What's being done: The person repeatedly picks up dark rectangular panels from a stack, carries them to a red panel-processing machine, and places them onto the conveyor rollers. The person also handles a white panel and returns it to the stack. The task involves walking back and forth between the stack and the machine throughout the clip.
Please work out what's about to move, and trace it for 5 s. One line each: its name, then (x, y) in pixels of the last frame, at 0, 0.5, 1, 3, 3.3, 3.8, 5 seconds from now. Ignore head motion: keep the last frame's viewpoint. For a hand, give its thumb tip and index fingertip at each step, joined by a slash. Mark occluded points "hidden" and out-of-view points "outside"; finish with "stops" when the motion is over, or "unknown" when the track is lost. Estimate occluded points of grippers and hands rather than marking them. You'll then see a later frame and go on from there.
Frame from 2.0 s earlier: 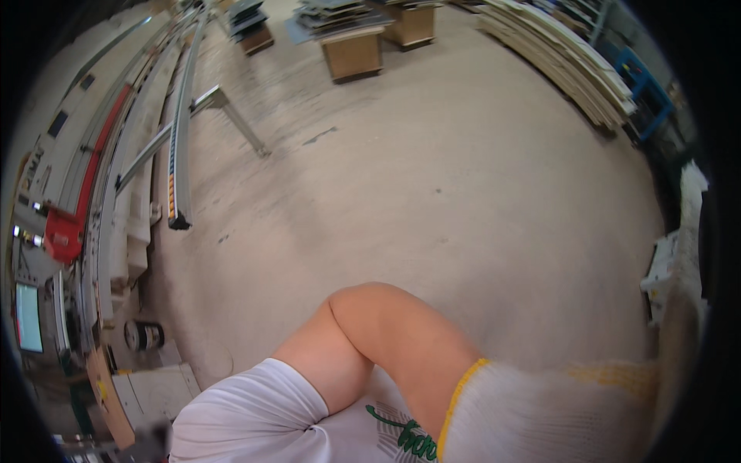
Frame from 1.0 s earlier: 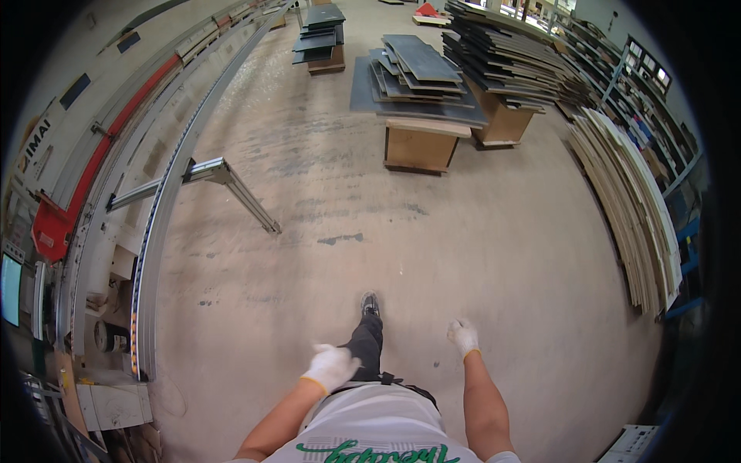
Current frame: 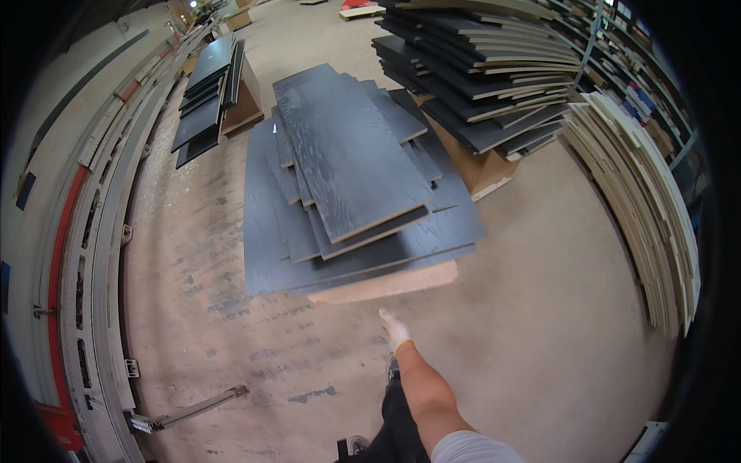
wooden cart stacked with dark panels: (359, 203) (363, 213) (367, 221) (366, 460) outside outside outside
left hand: outside (346, 449)/(333, 456) (313, 445)/(297, 447) outside outside outside outside
right hand: (380, 314)/(383, 313) (369, 290)/(367, 286) (381, 296)/(378, 296) outside outside outside outside

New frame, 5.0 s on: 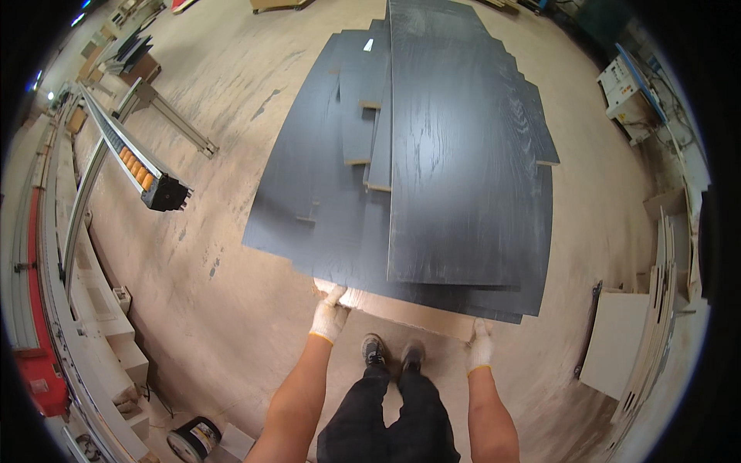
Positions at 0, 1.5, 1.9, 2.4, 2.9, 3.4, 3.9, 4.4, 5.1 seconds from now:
wooden cart stacked with dark panels: (399, 179) (433, 366) (434, 370) (424, 372) stops
long dark panel: (455, 139) (455, 139) (455, 139) (468, 312) (405, 346) (361, 401) outside (136, 446) (136, 325)
left hand: (339, 286)/(340, 276) (367, 440)/(388, 453) (404, 435)/(430, 438) (374, 459)/outside (324, 416)/(339, 432) outside unknown
right hand: (478, 317)/(477, 318) (372, 410)/(365, 400) (363, 415)/(357, 410) outside/(342, 460) outside outside unknown

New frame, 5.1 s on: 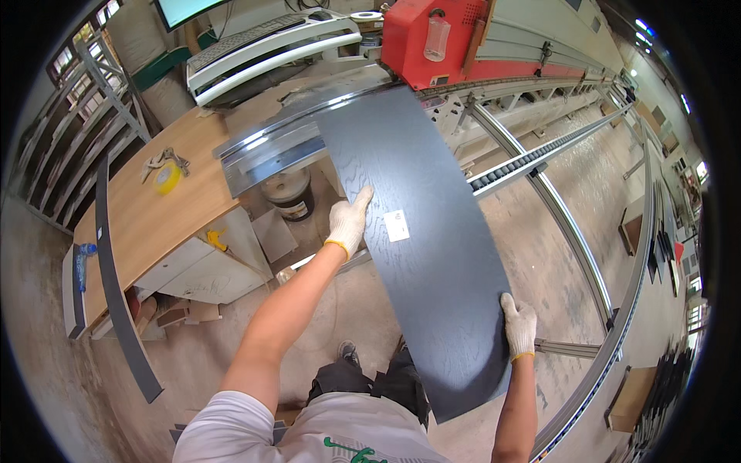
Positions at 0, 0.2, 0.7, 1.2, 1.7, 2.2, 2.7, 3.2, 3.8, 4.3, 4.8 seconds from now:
long dark panel: (423, 243) (419, 246) (427, 198) (440, 167) (475, 160) (513, 157) hidden hidden hidden hidden hidden
left hand: (370, 186)/(362, 210) (367, 185)/(355, 207) (363, 151)/(355, 174) (382, 143)/(366, 166) (428, 122)/(422, 143) (474, 123)/(457, 135) (341, 345)/(341, 363) outside outside outside outside
right hand: (505, 297)/(509, 312) (493, 274)/(495, 284) (486, 337)/(484, 341) (511, 298)/(503, 307) (547, 262)/(542, 266) (567, 225)/(561, 228) (530, 187)/(528, 184) (426, 297)/(428, 303) (348, 364)/(349, 355) outside/(302, 456) outside/(302, 461)

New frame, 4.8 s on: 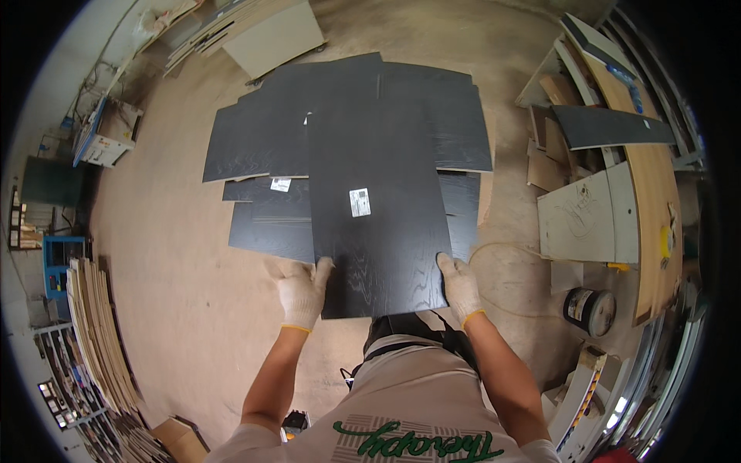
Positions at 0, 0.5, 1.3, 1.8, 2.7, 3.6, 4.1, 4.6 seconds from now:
medium dark panel: (376, 203) (565, 312) (586, 446) (589, 445) outside hidden hidden hidden
small square dark panel: (318, 104) (318, 104) (318, 104) (318, 104) (318, 104) (318, 104) (334, 111) (331, 102)
left hand: (337, 266)/(326, 284) (485, 326)/(469, 323) (558, 426)/(547, 411) (602, 417)/(590, 401) outside/(561, 453) (518, 387)/(505, 380) (340, 145)/(343, 162) (339, 136)/(339, 138)
right hand: (442, 254)/(441, 267) (542, 396)/(531, 391) (555, 447)/(557, 454) (566, 446)/(571, 446) outside outside (512, 409)/(508, 408) (522, 318)/(524, 315)

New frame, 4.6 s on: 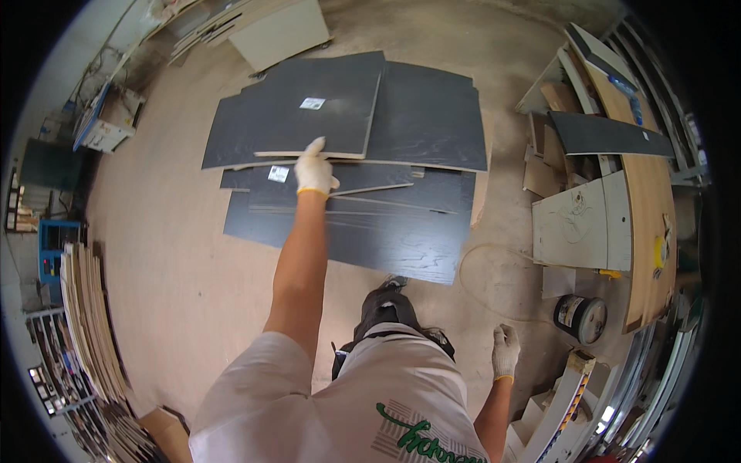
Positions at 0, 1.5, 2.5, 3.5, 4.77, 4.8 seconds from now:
small square dark panel: (321, 110) (632, 444) (611, 447) outside hidden hidden
large wide dark panel: (382, 122) hidden hidden hidden (337, 134) (336, 135)
left hand: (326, 144)/(326, 145) (680, 313)/(673, 305) (633, 321)/(620, 316) (634, 298)/(626, 293) (335, 167)/(337, 192) (319, 165)/(322, 188)
right hand: (499, 330)/(502, 327) (573, 419)/(569, 409) (576, 439)/(568, 437) outside (604, 394)/(606, 388) (601, 382)/(603, 376)

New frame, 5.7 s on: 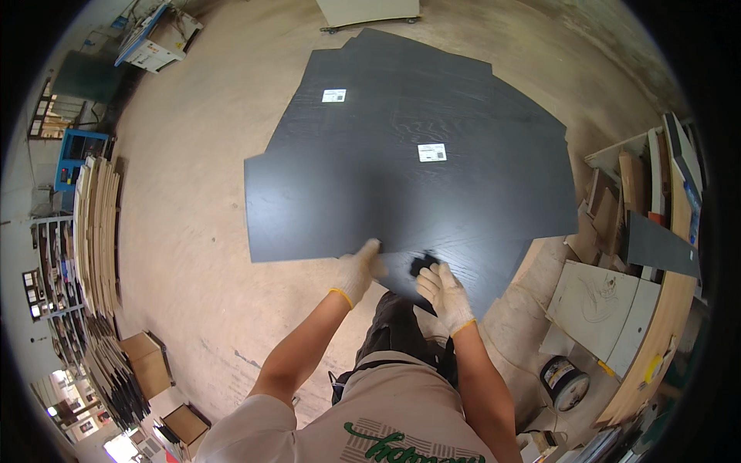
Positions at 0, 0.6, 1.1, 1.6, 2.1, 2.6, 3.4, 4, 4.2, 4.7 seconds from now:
large wide dark panel: (405, 191) (407, 200) (457, 207) (634, 370) outside outside outside outside outside outside
left hand: (378, 242)/(379, 259) (316, 181)/(289, 192) (306, 245)/(286, 238) (507, 355)/(506, 317) (526, 462)/(517, 455) outside/(528, 458) outside outside outside outside
right hand: (445, 265)/(430, 267) (424, 247)/(421, 261) (483, 255)/(455, 265) (611, 460)/(602, 441) outside outside outside outside outside outside

